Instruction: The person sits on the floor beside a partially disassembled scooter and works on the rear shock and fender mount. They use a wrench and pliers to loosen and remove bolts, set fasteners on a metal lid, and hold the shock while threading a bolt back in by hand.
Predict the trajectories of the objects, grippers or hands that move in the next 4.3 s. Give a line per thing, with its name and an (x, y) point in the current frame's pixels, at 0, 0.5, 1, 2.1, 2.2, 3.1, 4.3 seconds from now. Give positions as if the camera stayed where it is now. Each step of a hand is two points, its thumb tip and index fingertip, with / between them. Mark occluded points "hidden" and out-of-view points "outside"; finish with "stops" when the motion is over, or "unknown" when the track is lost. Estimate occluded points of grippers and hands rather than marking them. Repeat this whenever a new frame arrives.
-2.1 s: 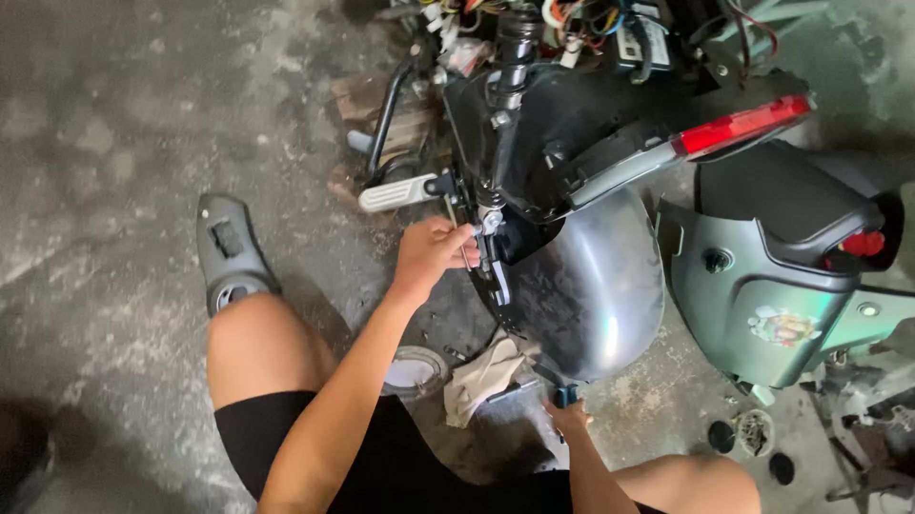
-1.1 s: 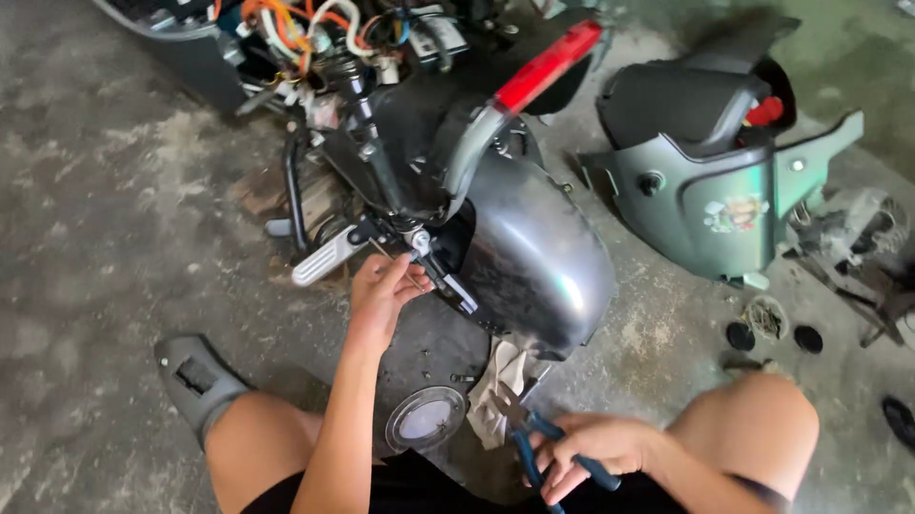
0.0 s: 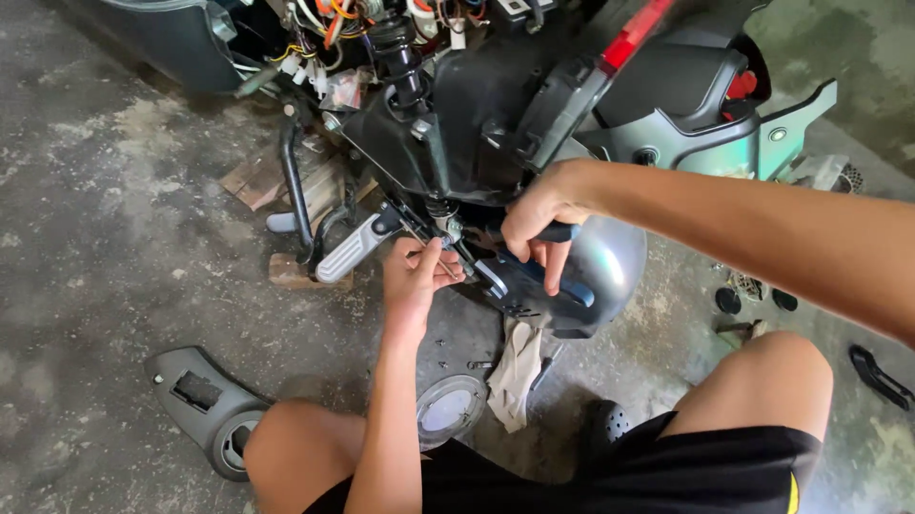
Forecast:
blue-handled pliers: (538, 260) (545, 252) (544, 229) (535, 227) (532, 229) (538, 214) (536, 207)
small metal T-handle socket wrench: (437, 254) (442, 250) (450, 262) (456, 262) (453, 262) (593, 235) (441, 254)
left hand: (436, 243)/(437, 252) (441, 247)/(444, 249) (451, 256)/(450, 260) (463, 260)/(458, 265) (462, 261)/(461, 264) (615, 230)/(603, 222) (446, 251)/(443, 244)
right hand: (524, 259)/(528, 265) (541, 261)/(557, 272) (550, 216)/(547, 183) (531, 165)/(517, 152) (520, 174)/(507, 158) (547, 205)/(569, 200) (558, 239)/(540, 123)

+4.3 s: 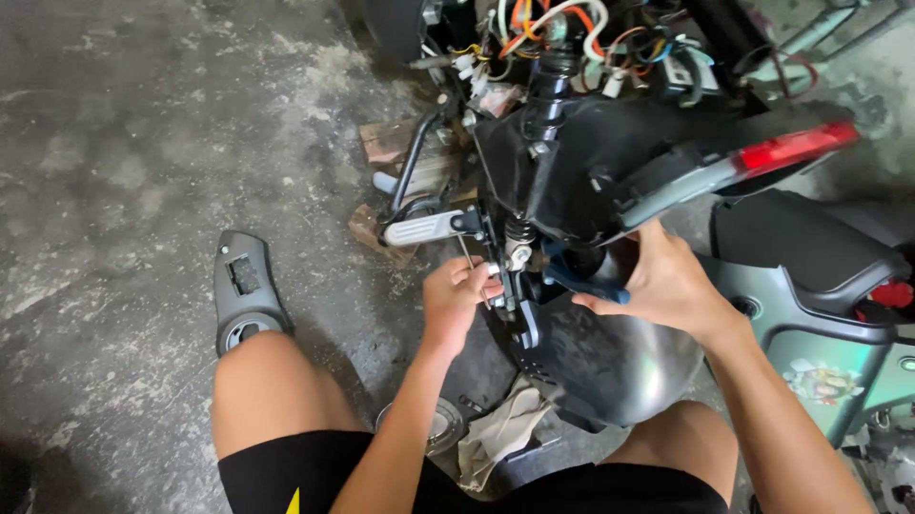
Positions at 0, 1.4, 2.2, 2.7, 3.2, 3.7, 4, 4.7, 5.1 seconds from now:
blue-handled pliers: (575, 266) (580, 270) (590, 267) (595, 268) (607, 270) (607, 273) (608, 271) (603, 273) (623, 281)
small metal T-handle socket wrench: (479, 270) (491, 266) (490, 268) (493, 270) (493, 269) (491, 276) (513, 278) (485, 270) (494, 273)
left hand: (484, 269)/(486, 264) (475, 266)/(486, 257) (495, 280)/(500, 267) (493, 265)/(497, 266) (480, 252)/(484, 266) (501, 276)/(496, 265) (513, 280)/(514, 273) (468, 248)/(486, 261) (501, 246)/(477, 260)
right hand: (579, 304)/(615, 198) (584, 299)/(607, 210) (585, 311)/(614, 198) (588, 314)/(613, 199) (595, 315)/(620, 207) (596, 316)/(619, 200) (598, 314)/(621, 200) (591, 315)/(620, 214) (605, 326)/(634, 236)

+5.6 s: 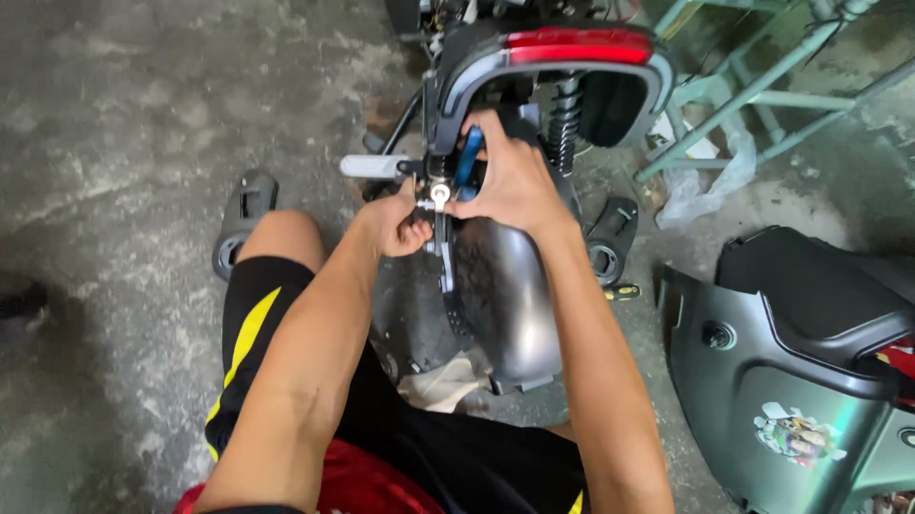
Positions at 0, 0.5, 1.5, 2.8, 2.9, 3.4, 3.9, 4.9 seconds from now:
blue-handled pliers: (467, 168) (466, 169) (457, 168) (421, 157) (421, 158) (402, 156) (410, 157) (410, 155)
small metal T-handle socket wrench: (420, 201) (426, 199) (425, 203) (352, 192) (348, 197) (348, 197) (350, 199) (356, 200)
left hand: (416, 176)/(424, 219) (437, 188)/(432, 205) (428, 193)/(420, 207) (358, 177)/(358, 187) (354, 181)/(353, 191) (355, 184)/(350, 193) (357, 187)/(353, 195) (364, 191)/(359, 196)
right hand: (447, 211)/(470, 129) (448, 213)/(474, 127) (444, 205)/(464, 133) (435, 141)/(448, 122) (444, 138)/(453, 120) (423, 145)/(436, 115) (436, 149)/(446, 120) (436, 146)/(447, 116)

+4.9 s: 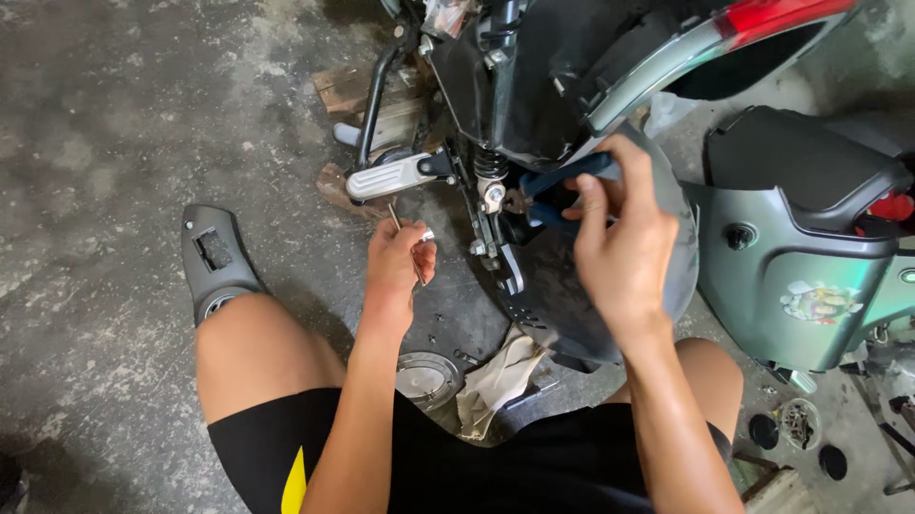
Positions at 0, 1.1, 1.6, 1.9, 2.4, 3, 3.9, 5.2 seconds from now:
blue-handled pliers: (548, 197) (523, 238) (538, 249) (538, 248) (552, 243) (582, 252) (612, 250) (562, 227)
small metal T-handle socket wrench: (413, 240) (419, 237) (420, 235) (449, 227) (460, 218) (461, 197) (503, 219) (479, 225)
left hand: (420, 225)/(414, 233) (428, 227)/(425, 235) (431, 224)/(428, 229) (462, 210)/(462, 217) (468, 211)/(474, 213) (464, 177)/(477, 198) (466, 197)/(494, 210) (474, 214)/(477, 236)
right hand: (586, 179)/(606, 140) (545, 275)/(561, 220) (552, 277)/(586, 241) (571, 266)/(584, 243) (579, 267)/(590, 246) (603, 268)/(616, 248) (629, 263)/(643, 238) (596, 225)/(599, 202)

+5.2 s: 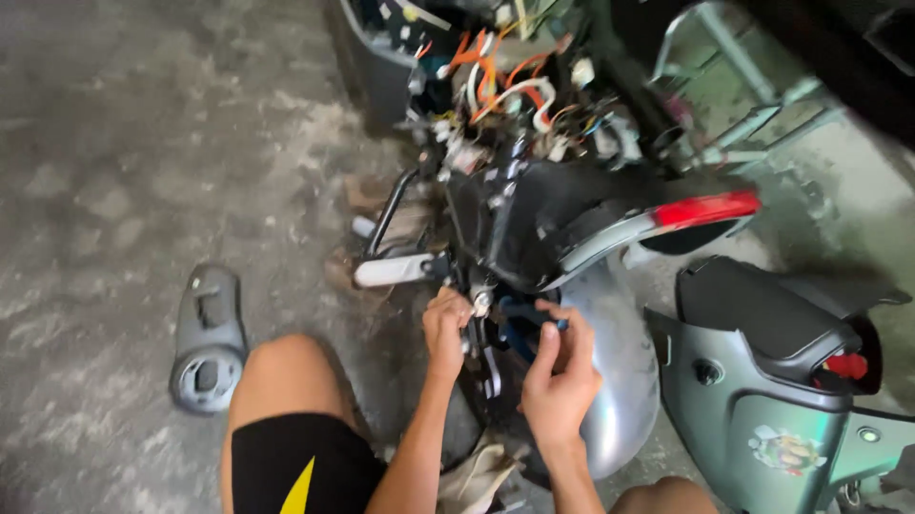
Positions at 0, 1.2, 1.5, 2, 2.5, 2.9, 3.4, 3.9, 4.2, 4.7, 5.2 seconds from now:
blue-handled pliers: (525, 321) (535, 351) (531, 351) (531, 346) (533, 349) (541, 354) (545, 365) (546, 360) (543, 355) stops
small metal T-handle socket wrench: (462, 311) (437, 349) (447, 335) (469, 319) (471, 317) (470, 321) (464, 326) (472, 334) (470, 331) (462, 324) (470, 327)
left hand: (459, 301)/(459, 320) (418, 330)/(434, 347) (426, 325)/(441, 342) (455, 308)/(466, 327) (462, 301)/(469, 319) (460, 305)/(461, 300) (468, 300)/(465, 308) (461, 351)/(474, 299) (463, 345)/(474, 303) (462, 310)/(460, 334) (461, 334)/(463, 316)
right hand: (551, 323)/(555, 306) (555, 366)/(573, 341) (547, 366)/(569, 340) (560, 354)/(564, 335) (556, 360)/(560, 344) (562, 366)/(567, 349) (568, 369)/(575, 351) stops

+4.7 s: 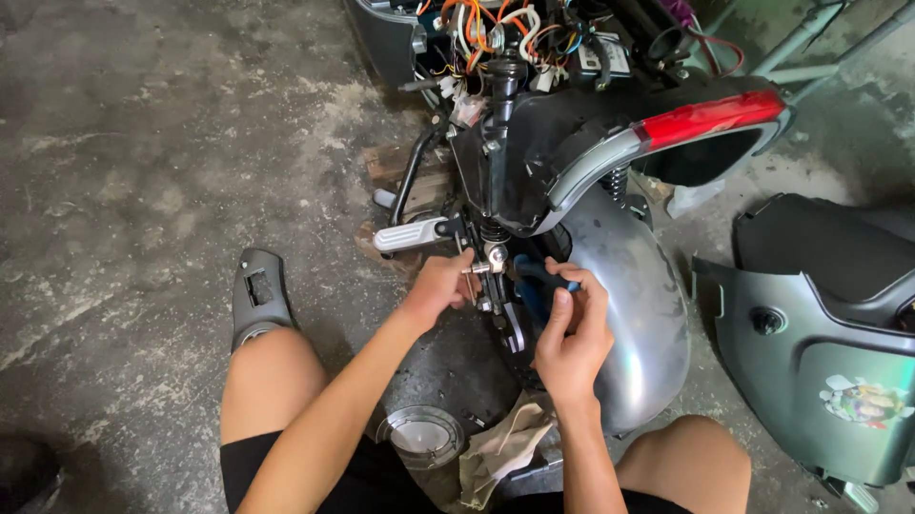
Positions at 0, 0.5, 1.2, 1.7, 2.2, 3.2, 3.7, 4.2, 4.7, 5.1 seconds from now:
left hand: (470, 254)/(471, 279) (464, 272)/(466, 256) (462, 266)/(455, 254) (473, 253)/(467, 262) (453, 277)/(467, 249) (472, 255)/(460, 279) (474, 256)/(451, 259) (478, 260)/(449, 254) (476, 272)/(458, 238) (452, 237)/(447, 226)

